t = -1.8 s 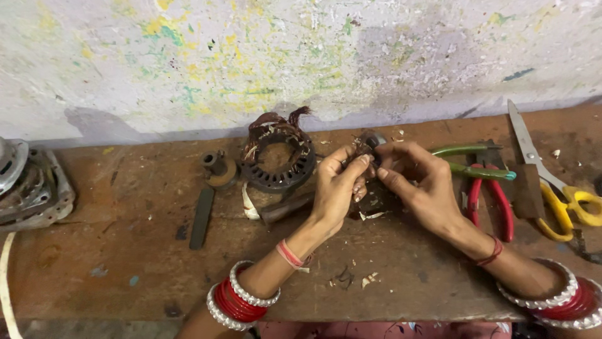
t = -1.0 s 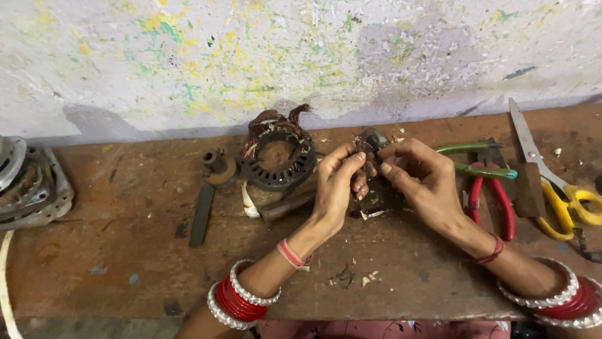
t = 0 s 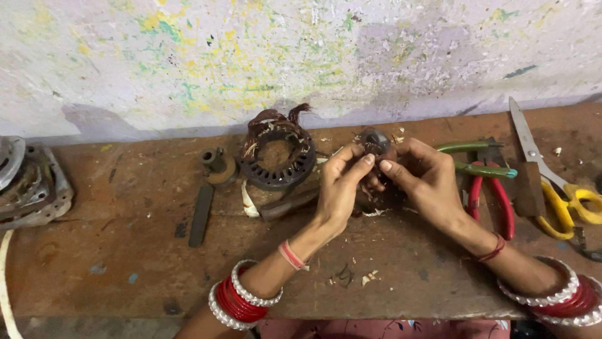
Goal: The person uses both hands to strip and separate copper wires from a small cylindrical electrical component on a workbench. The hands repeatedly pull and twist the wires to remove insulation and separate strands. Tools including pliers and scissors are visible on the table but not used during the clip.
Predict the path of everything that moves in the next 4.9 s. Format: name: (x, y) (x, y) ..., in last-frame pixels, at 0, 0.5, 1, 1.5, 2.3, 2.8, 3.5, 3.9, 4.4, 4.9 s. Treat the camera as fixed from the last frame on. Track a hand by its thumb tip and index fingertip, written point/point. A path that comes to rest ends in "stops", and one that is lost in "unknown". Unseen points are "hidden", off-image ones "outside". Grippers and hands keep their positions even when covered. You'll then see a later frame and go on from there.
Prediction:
left hand: (371, 158)/(378, 158) (363, 152)/(369, 156) (364, 158)/(370, 152) (376, 167)/(378, 152) (375, 166)/(374, 148) (377, 167)/(378, 149) (374, 164)/(373, 146) (368, 162)/(371, 148) (374, 170)/(377, 154) (369, 166)/(375, 154)
right hand: (386, 164)/(385, 161) (378, 170)/(381, 163) (387, 163)/(385, 159) (389, 158)/(393, 151) (398, 149)/(394, 147) (392, 155)/(391, 151) (388, 167)/(390, 165) (388, 169)/(389, 161) (393, 154)/(390, 155) (395, 153)/(389, 151)

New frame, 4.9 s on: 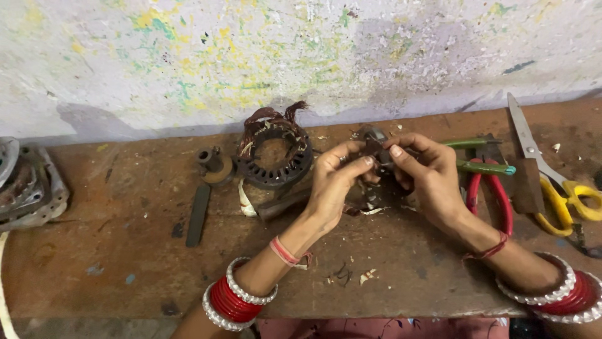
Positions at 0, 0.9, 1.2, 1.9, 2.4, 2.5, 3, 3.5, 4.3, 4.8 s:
small bundle of copper wire: (376, 153) (375, 156) (375, 158) (364, 152) (368, 157) (366, 155) (353, 155) (366, 146) (375, 151) (366, 156)
left hand: (368, 164)/(374, 152) (371, 165)/(375, 156) (373, 172)/(377, 164) (362, 151)/(371, 147) (373, 160)/(374, 159) (371, 156)/(373, 158) (355, 140)/(360, 149) (365, 154)/(369, 140) (372, 162)/(377, 149) (365, 152)/(370, 152)
right hand: (394, 151)/(388, 149) (384, 161)/(385, 159) (384, 164)/(393, 170) (373, 173)/(381, 153) (373, 176)/(376, 159) (373, 174)/(374, 162) (370, 183)/(374, 177) (401, 152)/(400, 142) (396, 149)/(390, 149) (388, 163)/(385, 165)

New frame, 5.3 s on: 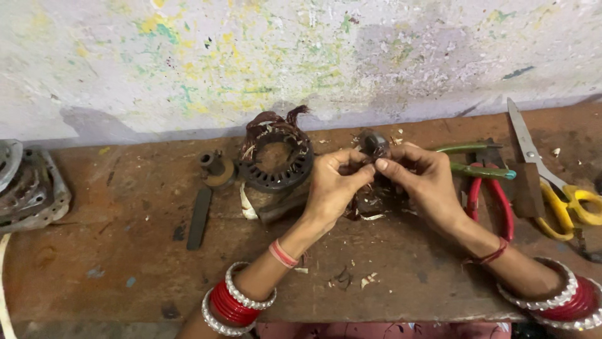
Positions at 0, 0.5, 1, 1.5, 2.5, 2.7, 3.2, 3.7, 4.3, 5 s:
small bundle of copper wire: (374, 158) (374, 158) (359, 154) (374, 157) (364, 159) (364, 159) (372, 157) (358, 157) (378, 158) (387, 165)
left hand: (373, 168)/(374, 166) (370, 165)/(374, 165) (354, 156)/(359, 154) (372, 167)/(371, 147) (361, 153)/(363, 156) (363, 156)/(365, 154) (370, 160)/(371, 155) (357, 149)/(358, 147) (371, 160)/(376, 160) (386, 177)/(391, 164)
right hand: (383, 166)/(379, 161) (383, 162)/(380, 164) (386, 162)/(383, 164) (392, 160)/(381, 158) (388, 170)/(381, 169) (398, 159)/(387, 156) (382, 167)/(380, 167) (389, 160)/(385, 164) (376, 178)/(377, 146) (396, 157)/(398, 169)

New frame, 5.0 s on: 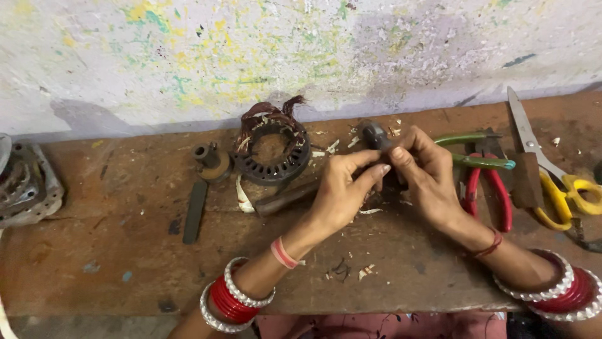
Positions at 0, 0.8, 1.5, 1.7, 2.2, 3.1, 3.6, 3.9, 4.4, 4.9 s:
small bundle of copper wire: (386, 158) (371, 148) (371, 148) (367, 148) (375, 150) (368, 151) (375, 151) stops
left hand: (384, 170)/(390, 157) (368, 152)/(378, 144) (367, 152)/(375, 141) (364, 151)/(372, 138) (372, 156)/(375, 143) (365, 151)/(367, 140) (368, 155)/(370, 143) (369, 156)/(371, 144) stops
right hand: (395, 150)/(398, 163) (398, 154)/(385, 129) (395, 152)/(384, 129) (396, 152)/(386, 136) (388, 154)/(392, 141) (392, 150)/(396, 139) (386, 159)/(392, 144) (386, 156)/(385, 148) (390, 152)/(386, 151) (396, 147)/(388, 153)

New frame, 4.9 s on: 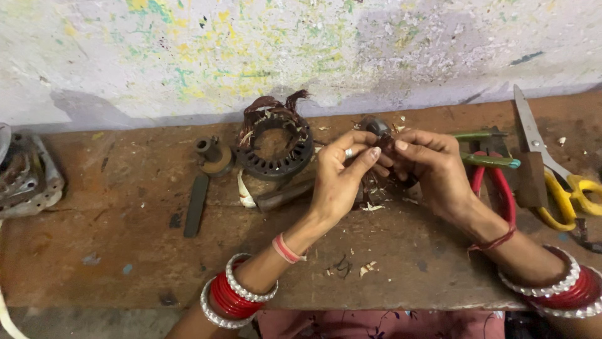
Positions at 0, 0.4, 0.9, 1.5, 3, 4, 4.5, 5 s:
small bundle of copper wire: (384, 147) (383, 147) (381, 148) (382, 147) (375, 161) (372, 139) stops
right hand: (402, 143)/(394, 148) (401, 143)/(393, 148) (408, 136)/(403, 134) (394, 153)/(395, 139) (396, 157)/(393, 150) (408, 140)/(402, 126) stops

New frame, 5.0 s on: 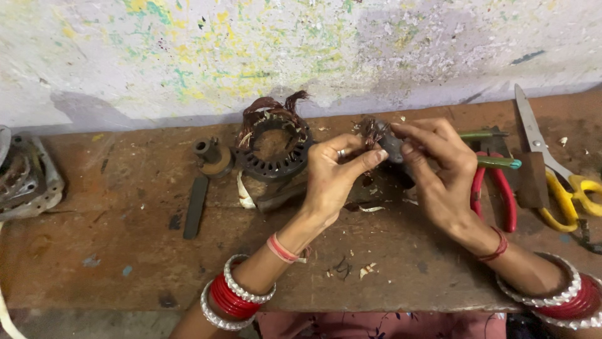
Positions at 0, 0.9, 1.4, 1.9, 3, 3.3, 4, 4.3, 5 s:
small bundle of copper wire: (373, 139) (373, 139) (371, 139) (382, 145) (370, 143) (370, 143) (372, 144) (384, 155) (373, 146)
left hand: (381, 157)/(379, 148) (380, 157)/(379, 147) (380, 157)/(377, 147) (382, 161)/(385, 153) (372, 150)/(376, 142) (372, 148)/(377, 145) (376, 153)/(379, 145) (387, 166)/(391, 160) (378, 157)/(382, 150)
right hand: (407, 142)/(399, 123) (403, 147)/(401, 121) (401, 147)/(400, 134) (396, 146)/(401, 135) (384, 157)/(392, 131) (388, 153)/(389, 143) (396, 146)/(393, 138) (396, 148)/(395, 158) (403, 149)/(393, 132)

